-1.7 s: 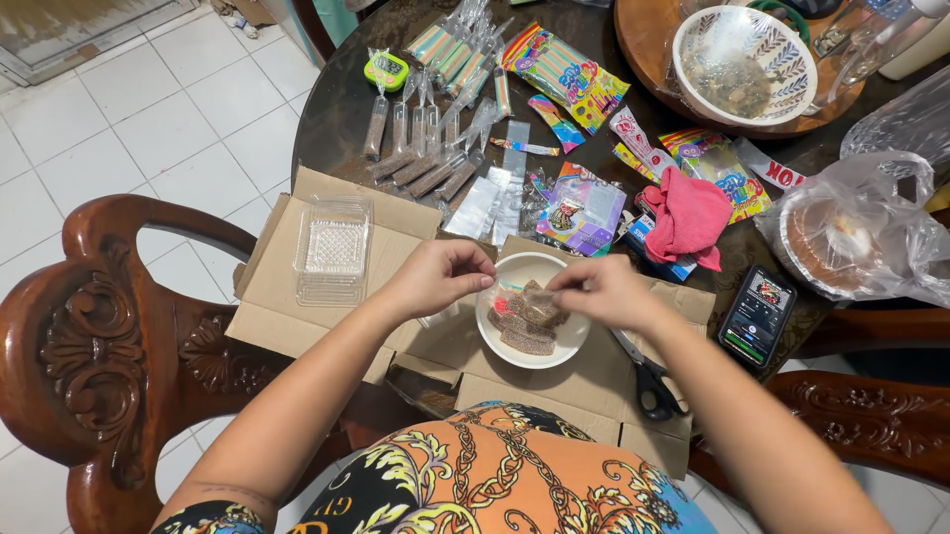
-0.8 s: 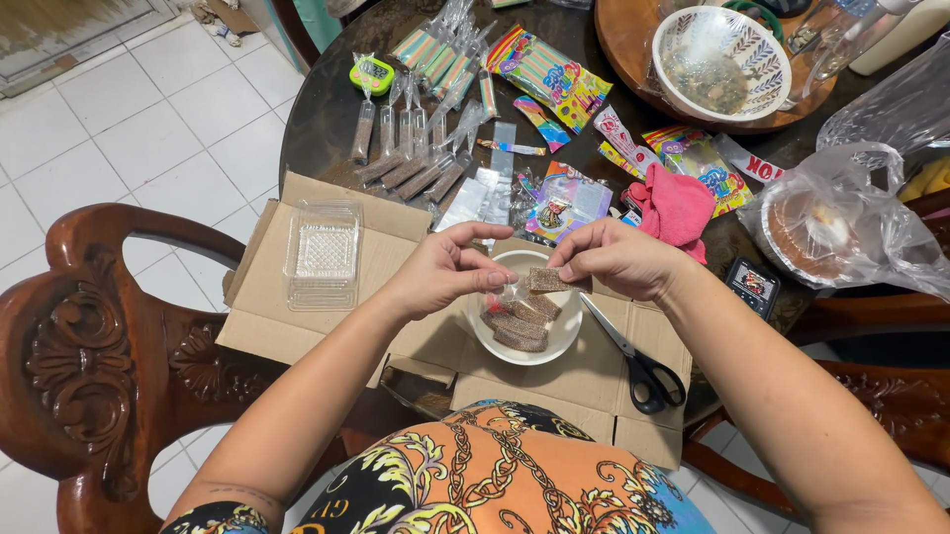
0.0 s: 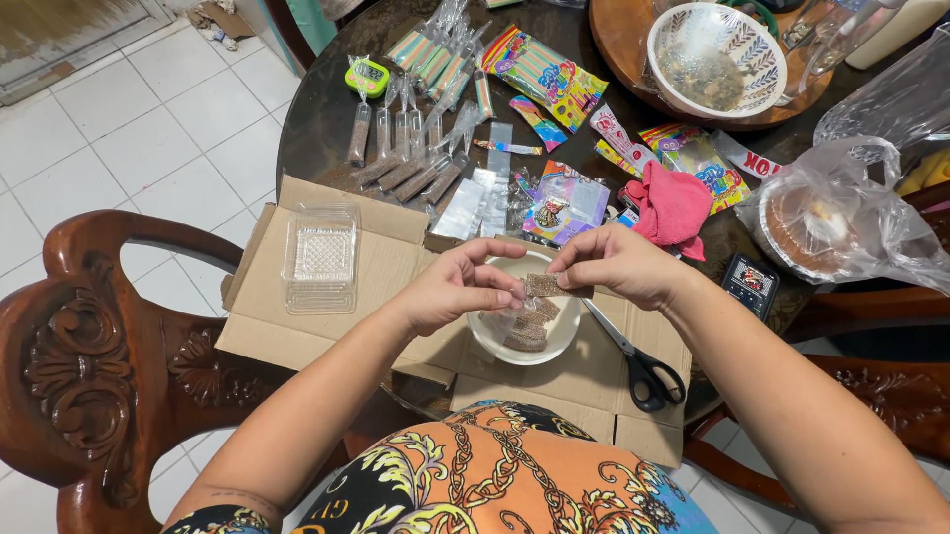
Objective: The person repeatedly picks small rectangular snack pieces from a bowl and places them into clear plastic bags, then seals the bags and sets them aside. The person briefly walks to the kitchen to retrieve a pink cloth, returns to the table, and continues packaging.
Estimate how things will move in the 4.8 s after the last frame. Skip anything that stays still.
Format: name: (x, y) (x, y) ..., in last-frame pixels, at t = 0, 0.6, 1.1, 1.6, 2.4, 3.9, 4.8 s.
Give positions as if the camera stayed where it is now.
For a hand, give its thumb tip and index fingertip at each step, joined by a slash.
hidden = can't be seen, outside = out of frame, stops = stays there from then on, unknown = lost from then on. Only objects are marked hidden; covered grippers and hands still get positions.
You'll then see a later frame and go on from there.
brown sugar-coated snack piece: (552, 285) (558, 290) (558, 292) (550, 290) (540, 299) (529, 308) (533, 323)
narrow clear plastic bag: (511, 309) (514, 306) (513, 308) (512, 304) (512, 304) (512, 310) (518, 328)
left hand: (505, 300)/(519, 255) (515, 310)/(526, 247) (513, 318)/(525, 247) (513, 314)/(521, 244) (516, 297)/(507, 251) (515, 317)/(516, 270) (519, 331)/(532, 287)
right hand: (566, 280)/(554, 276) (569, 284)/(557, 280) (569, 284)/(559, 282) (561, 286)/(553, 283) (555, 296)/(547, 289) (547, 307)/(546, 304) (539, 330)/(535, 310)

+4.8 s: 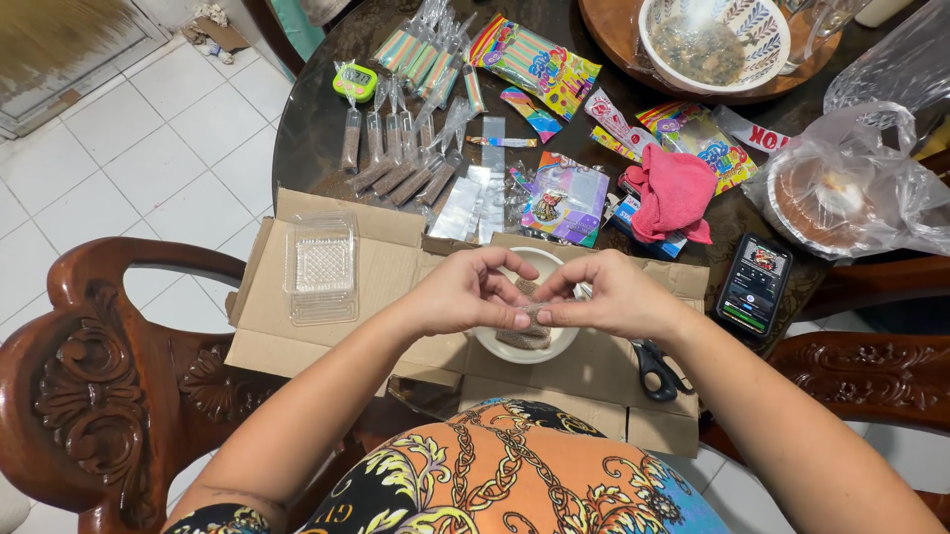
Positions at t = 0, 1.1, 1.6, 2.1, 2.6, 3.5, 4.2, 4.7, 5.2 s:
brown sugar-coated snack piece: (537, 313) (536, 238) (536, 229) (504, 246) (469, 264) hidden hidden (369, 260) (351, 279)
narrow clear plastic bag: (522, 319) (519, 269) (509, 276) (514, 236) (484, 238) (610, 266) (534, 254) (370, 221) (324, 267)
pink cloth: (671, 193) (671, 193) (671, 193) (671, 193) (671, 193) (671, 193) (671, 193) (671, 193) (620, 193)
left hand: (523, 323)/(534, 276) (534, 272)/(536, 201) (539, 256)/(531, 180) (529, 222)/(502, 134) (528, 183)/(532, 157) (568, 224)/(577, 210) (535, 225)/(543, 153) (370, 192)/(362, 175) (325, 235)/(316, 223)
right hand: (543, 319)/(539, 300) (550, 230)/(536, 199) (548, 227)/(531, 194) (611, 188)/(600, 158) (504, 289)/(509, 192) (576, 299)/(550, 312) (527, 294)/(495, 217) (556, 231)/(564, 209) (634, 170)/(652, 175)

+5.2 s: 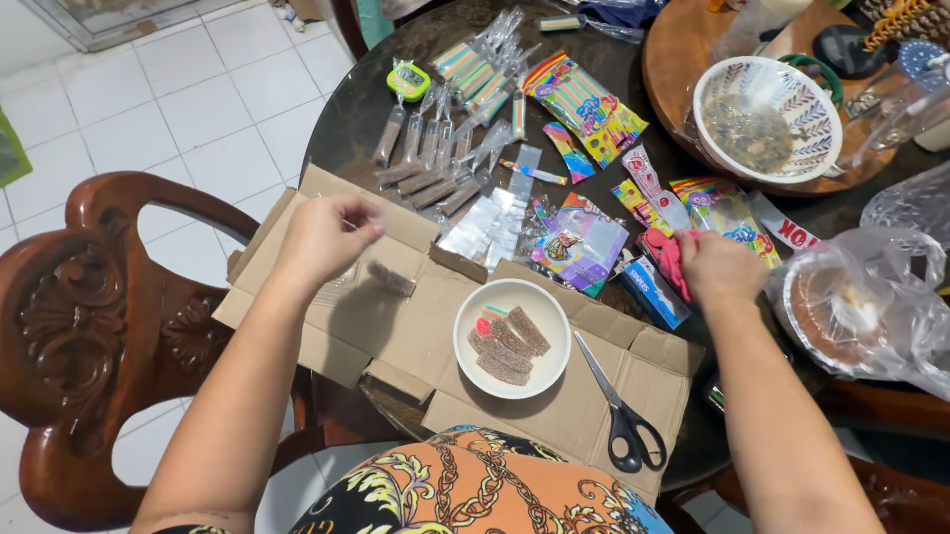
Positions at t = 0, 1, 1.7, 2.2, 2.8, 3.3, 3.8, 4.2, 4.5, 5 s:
brown sugar-coated snack piece: (390, 277) (395, 276) (488, 284) (515, 264) (533, 268) (531, 271) (525, 266) (521, 261) (544, 274) (566, 283)
narrow clear plastic bag: (368, 260) (368, 259) (505, 250) (540, 213) (554, 218) (556, 224) (535, 233) (582, 157) (545, 150) (532, 189)
pink cloth: (668, 260) (694, 268) (736, 302) stops
left hand: (378, 230)/(372, 215) (368, 212)/(345, 181) (509, 229)/(506, 123) (563, 203)/(568, 154) (536, 177)/(539, 126) (580, 190)/(600, 140) (584, 171)/(599, 191) (566, 184)/(570, 211) (538, 138)/(564, 163) (545, 188)/(511, 193)
right hand: (684, 239)/(699, 248) (688, 241)/(724, 236) (509, 205)/(511, 158) (587, 169)/(586, 127) (585, 168)/(592, 147) (586, 156)/(601, 139) (565, 101)/(587, 154) outside/(672, 92) (570, 260)/(520, 217) (564, 251)/(526, 228)

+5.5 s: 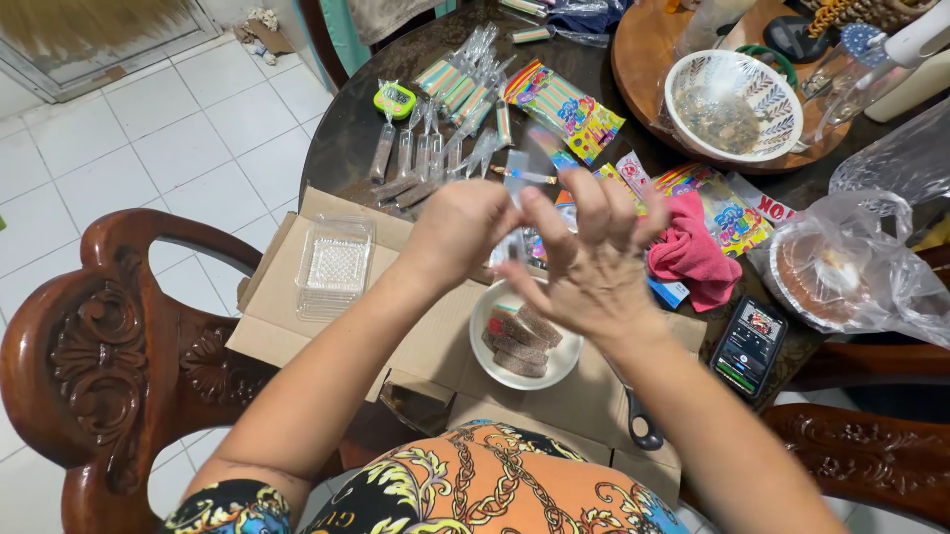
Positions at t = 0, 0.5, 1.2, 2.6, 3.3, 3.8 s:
brown sugar-coated snack piece: hidden hidden (537, 293) (502, 333) (467, 351) (468, 333)
narrow clear plastic bag: (520, 185) (564, 265) (541, 270) (505, 300) (481, 319) (481, 305)
left hand: (529, 214)/(505, 211) (523, 277)/(525, 266) (538, 263)/(529, 252) (509, 263)/(511, 256) (502, 275)/(500, 268) (488, 277)/(489, 268)
right hand: (496, 269)/(529, 189) (627, 258)/(629, 259) (579, 232)/(565, 251) (526, 269)/(560, 261) (512, 286)/(528, 275) (515, 274)/(515, 253)

